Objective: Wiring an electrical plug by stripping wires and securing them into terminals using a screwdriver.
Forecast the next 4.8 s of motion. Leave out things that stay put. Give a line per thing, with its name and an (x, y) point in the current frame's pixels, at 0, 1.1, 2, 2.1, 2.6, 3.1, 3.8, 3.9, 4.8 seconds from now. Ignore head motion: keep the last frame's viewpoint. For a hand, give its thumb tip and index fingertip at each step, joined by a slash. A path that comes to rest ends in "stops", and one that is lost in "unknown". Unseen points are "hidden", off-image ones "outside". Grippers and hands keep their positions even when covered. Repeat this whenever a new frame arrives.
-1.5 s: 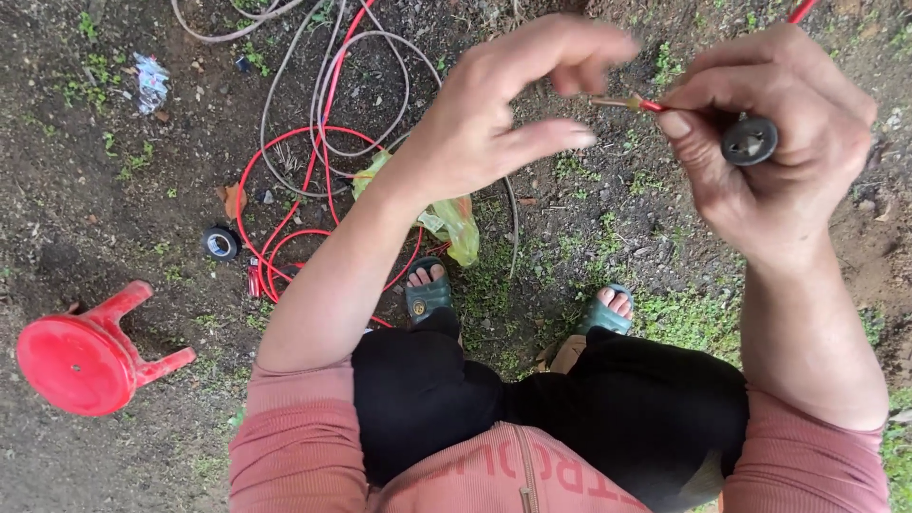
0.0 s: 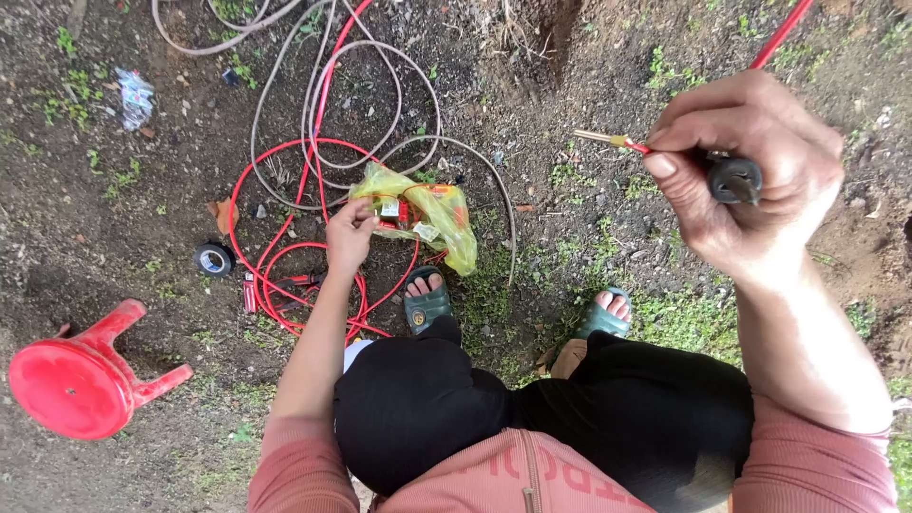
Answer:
black-handled screwdriver: (735, 181) (733, 104) (701, 112) (695, 119) (697, 119) (701, 124) (710, 126) (716, 125) (706, 131)
red electrical cable: (777, 38) outside outside outside outside outside outside stops
brass plug pin: hidden (617, 83) (600, 92) (603, 97) (605, 98) (608, 105) (590, 89) (590, 89) (594, 99)
left hand: (373, 222)/(372, 199) (591, 74)/(613, 68) (591, 106)/(605, 67) (591, 106)/(605, 72) (590, 106)/(604, 73) (595, 117)/(610, 85) (573, 85)/(591, 70) (572, 89)/(591, 70) (593, 120)/(598, 85)
right hand: (636, 149)/(662, 146) (652, 91)/(662, 86) (619, 111)/(646, 102) (621, 127)/(633, 102) (614, 131)/(646, 102) (619, 131)/(645, 118) (616, 144)/(665, 121) (613, 147)/(665, 116) (614, 130)/(665, 120)

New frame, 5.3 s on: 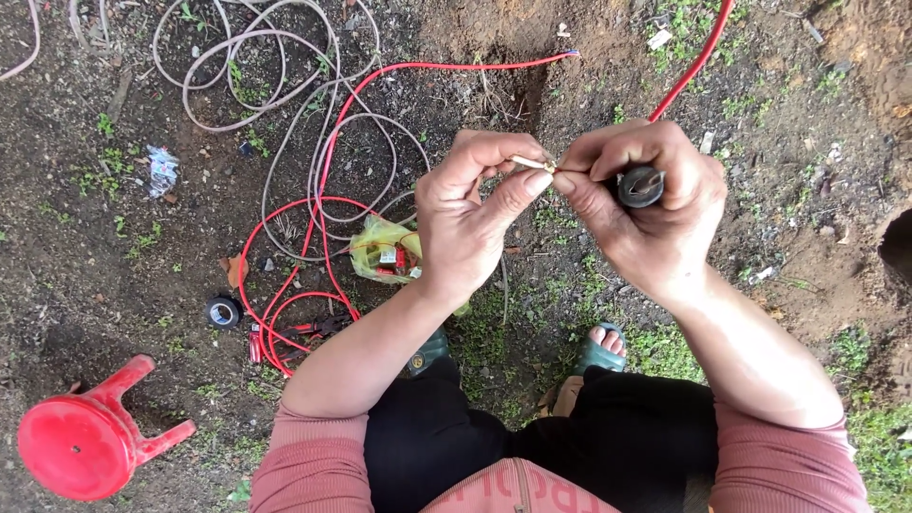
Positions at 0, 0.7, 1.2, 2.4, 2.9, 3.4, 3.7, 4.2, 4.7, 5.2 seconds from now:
black-handled screwdriver: (641, 185) (640, 180) (644, 187) (635, 184) (630, 188) (614, 200) (663, 187) (655, 188) stops
red electrical cable: (697, 66) (642, 53) (646, 61) (648, 61) (627, 48) (660, 58) (669, 60) (575, 84) (591, 84) (568, 88)
brass plug pin: (533, 162) (508, 140) (524, 157) (524, 160) (519, 164) (526, 169) (519, 167) (519, 173) (525, 175) (534, 173)
left hand: (544, 183)/(535, 156) (514, 160)/(516, 134) (522, 173)/(529, 146) (531, 176)/(534, 151) (534, 181)/(528, 155) (538, 182)/(531, 162) (533, 178)/(530, 164) (529, 179)/(523, 163) (533, 176)/(532, 166) (532, 170)/(535, 165)
right hand: (554, 175)/(601, 171) (560, 163)/(582, 160) (559, 177)/(591, 160) (554, 167)/(593, 166) (549, 172)/(572, 156) (545, 172)/(569, 181) (586, 185)/(610, 120) (657, 202)/(682, 173) (655, 204)/(675, 176) (692, 193)/(701, 156)

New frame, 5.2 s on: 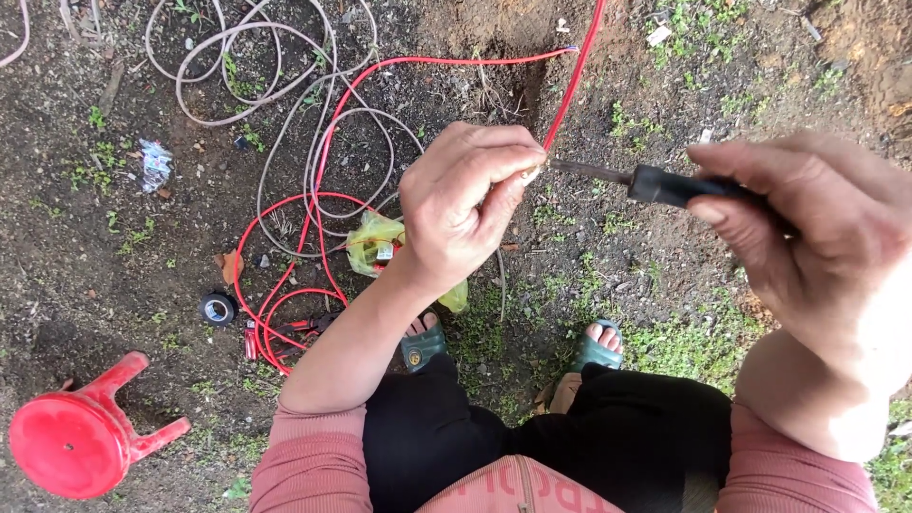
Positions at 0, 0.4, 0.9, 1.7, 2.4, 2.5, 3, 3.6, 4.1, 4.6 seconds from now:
black-handled screwdriver: (663, 187) (672, 172) (671, 145) (664, 150) (651, 153) (656, 152) (648, 153) (638, 159) (632, 167) (603, 170)
red electrical cable: (576, 77) (574, 76) (567, 72) (559, 71) (554, 70) (562, 72) (556, 70) (557, 70) (560, 70) (543, 69)
brass plug pin: (539, 165) (530, 158) (525, 155) (515, 150) stops
left hand: (536, 162)/(540, 157) (528, 156)/(529, 149) (526, 151)/(526, 146) (516, 149)/(516, 141) (510, 146)/(514, 140) (514, 153)/(521, 144) (514, 147)/(516, 140) (512, 150)/(512, 140) (513, 154)/(515, 141) (504, 142)/(512, 146)
right hand: (699, 187)/(709, 149) (704, 184)/(725, 136) (684, 184)/(729, 116) (692, 169)/(726, 124) (682, 154)/(702, 120) (656, 181)/(693, 120) (660, 168)/(702, 143) (645, 174)/(668, 141) (636, 182)/(662, 162) (631, 184)/(619, 186)

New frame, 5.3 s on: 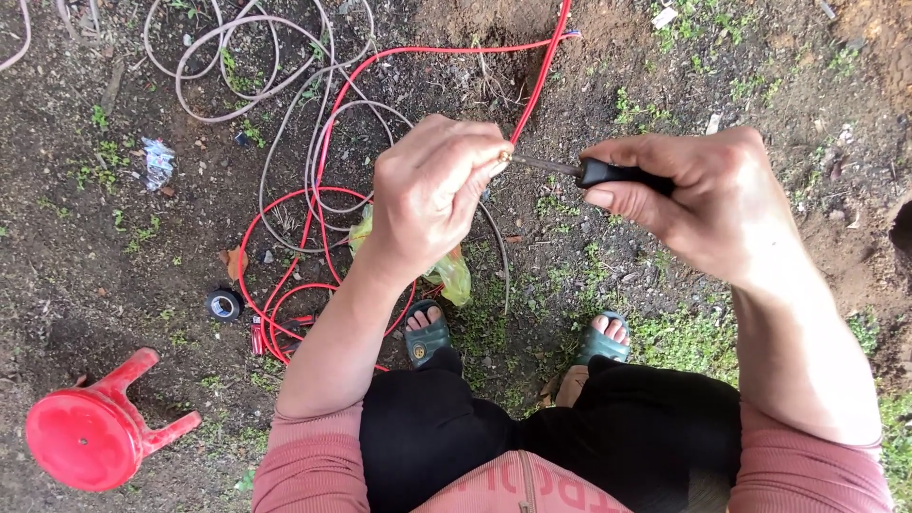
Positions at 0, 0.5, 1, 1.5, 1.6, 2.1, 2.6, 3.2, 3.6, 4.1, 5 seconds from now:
black-handled screwdriver: (601, 174) (670, 133) (656, 135) (641, 159) (643, 158) (655, 141) (725, 146) (700, 148) (700, 181) (745, 202) (778, 139)
red electrical cable: (544, 68) (553, 71) (627, 108) (620, 127) (623, 125) (641, 95) (720, 85) (701, 76) (677, 64) (726, 32) (709, 40)
brass plug pin: hidden hidden (543, 180) (534, 207) (534, 206) (540, 185) (588, 165) (586, 152) (557, 146) (593, 143) (579, 89)
brass plug pin: (504, 155) (538, 180) (568, 203) (559, 231) (560, 230) (566, 209) (611, 191) (595, 185) (577, 184) (632, 111) (632, 93)
white plug housing: hidden hidden hidden (391, 249) (388, 250) (459, 196) (615, 132) (592, 139) (577, 148) (612, 104) (614, 75)
left hand: (501, 145)/(502, 151) (522, 142)/(523, 150) (401, 189)/(403, 198) (390, 248)/(380, 246) (386, 254)/(380, 249) (455, 198)/(464, 172) (591, 135)/(625, 101) (590, 170)/(610, 114) (577, 159)/(596, 131) (614, 105)/(615, 20) (617, 109)/(625, 33)
right hand: (599, 189)/(597, 173) (599, 131)/(605, 161) (588, 168)/(588, 153) (576, 200)/(579, 178) (576, 201)/(580, 177) (586, 176)/(587, 155) (627, 155)/(648, 132) (610, 153)/(637, 129) (649, 81)/(649, 98) (640, 165)/(661, 162) (675, 112)/(706, 118)

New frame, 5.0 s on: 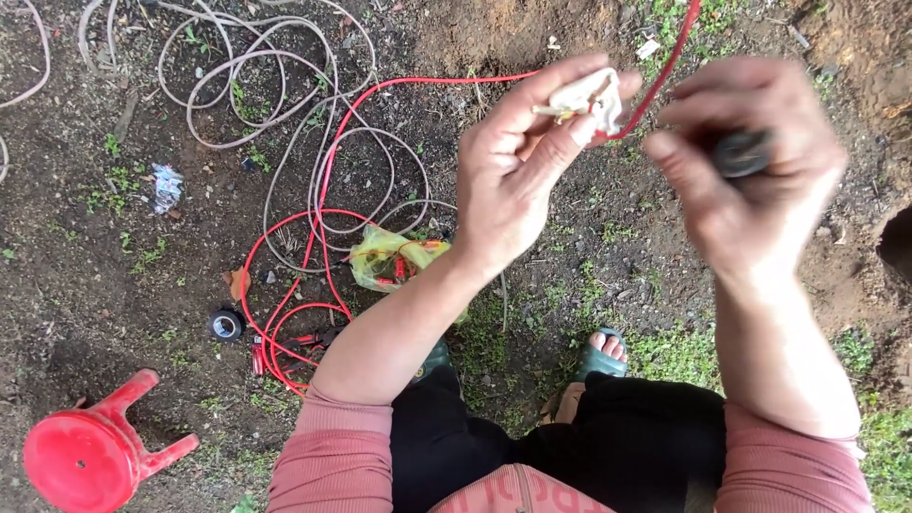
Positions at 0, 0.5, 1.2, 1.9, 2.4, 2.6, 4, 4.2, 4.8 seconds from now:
black-handled screwdriver: (742, 152) (769, 154) (766, 163) (736, 160) (722, 160) (701, 134) (750, 124) (747, 127) (730, 123)
red electrical cable: (670, 66) (730, 34) (687, 66) (674, 47) (750, 43) (750, 37) (751, 38) (757, 38) (701, 43)
brass plug pin: (556, 111) (611, 140) (592, 161) (590, 186) (613, 119) (595, 90) (610, 117) (617, 122) (608, 138)
brass plug pin: (604, 114) (671, 139) (671, 144) (626, 115) (664, 78) (626, 143) (652, 124) (648, 131) (655, 116)
white plug housing: (587, 98) (638, 142) (610, 109) (597, 118) (576, 99) (582, 92) (635, 132) (636, 134) (617, 127)
left hand: (593, 128)/(594, 61) (621, 169)/(646, 95) (603, 127)/(607, 72) (611, 150)/(619, 103) (574, 121)/(587, 71) (582, 121)/(584, 62) (622, 150)/(650, 109) (624, 156)/(653, 112) (623, 164)/(635, 112)
right hand: (648, 129)/(676, 135) (654, 145)/(680, 125) (644, 153)/(681, 133) (638, 153)/(652, 137) (650, 142)/(666, 141) (635, 118)/(653, 127) (656, 107)/(683, 102) (654, 114)/(679, 108) (641, 107)/(659, 106)

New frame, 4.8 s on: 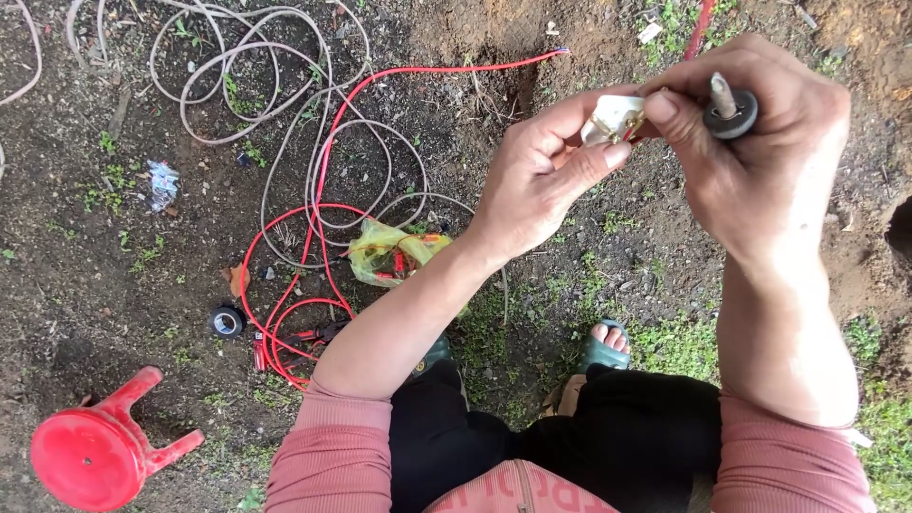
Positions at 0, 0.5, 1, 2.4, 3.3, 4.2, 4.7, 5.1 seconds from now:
black-handled screwdriver: (730, 113) (729, 119) (708, 116) (714, 115) (682, 128) (662, 118) (663, 116) (671, 119)
red electrical cable: (700, 30) (670, 36) (691, 27) (681, 13) (621, 32) (679, 28) stops
brass plug pin: (604, 130) (600, 136) (598, 129) hidden hidden (520, 91) (538, 91) (540, 113)
brass plug pin: (652, 107) (659, 93) (635, 101) (619, 135) (598, 81) (598, 93) (598, 99) (604, 87)
white plug housing: (613, 118) (602, 123) (582, 130) (596, 125) (567, 96) (547, 77) (522, 84) (540, 97)
left hand: (620, 157)/(632, 103) (614, 153)/(620, 101) (604, 153)/(606, 108) (589, 155)/(616, 104) (554, 114)/(590, 84) (547, 104)/(561, 43) (565, 118)/(539, 46) (577, 120)/(557, 67)
right hand: (638, 97)/(656, 96) (636, 93)/(658, 98) (614, 111)/(635, 96) (606, 118)/(628, 100) (600, 115)/(614, 113) (577, 121)/(593, 122) (577, 111)/(595, 110) (590, 103)/(597, 107)

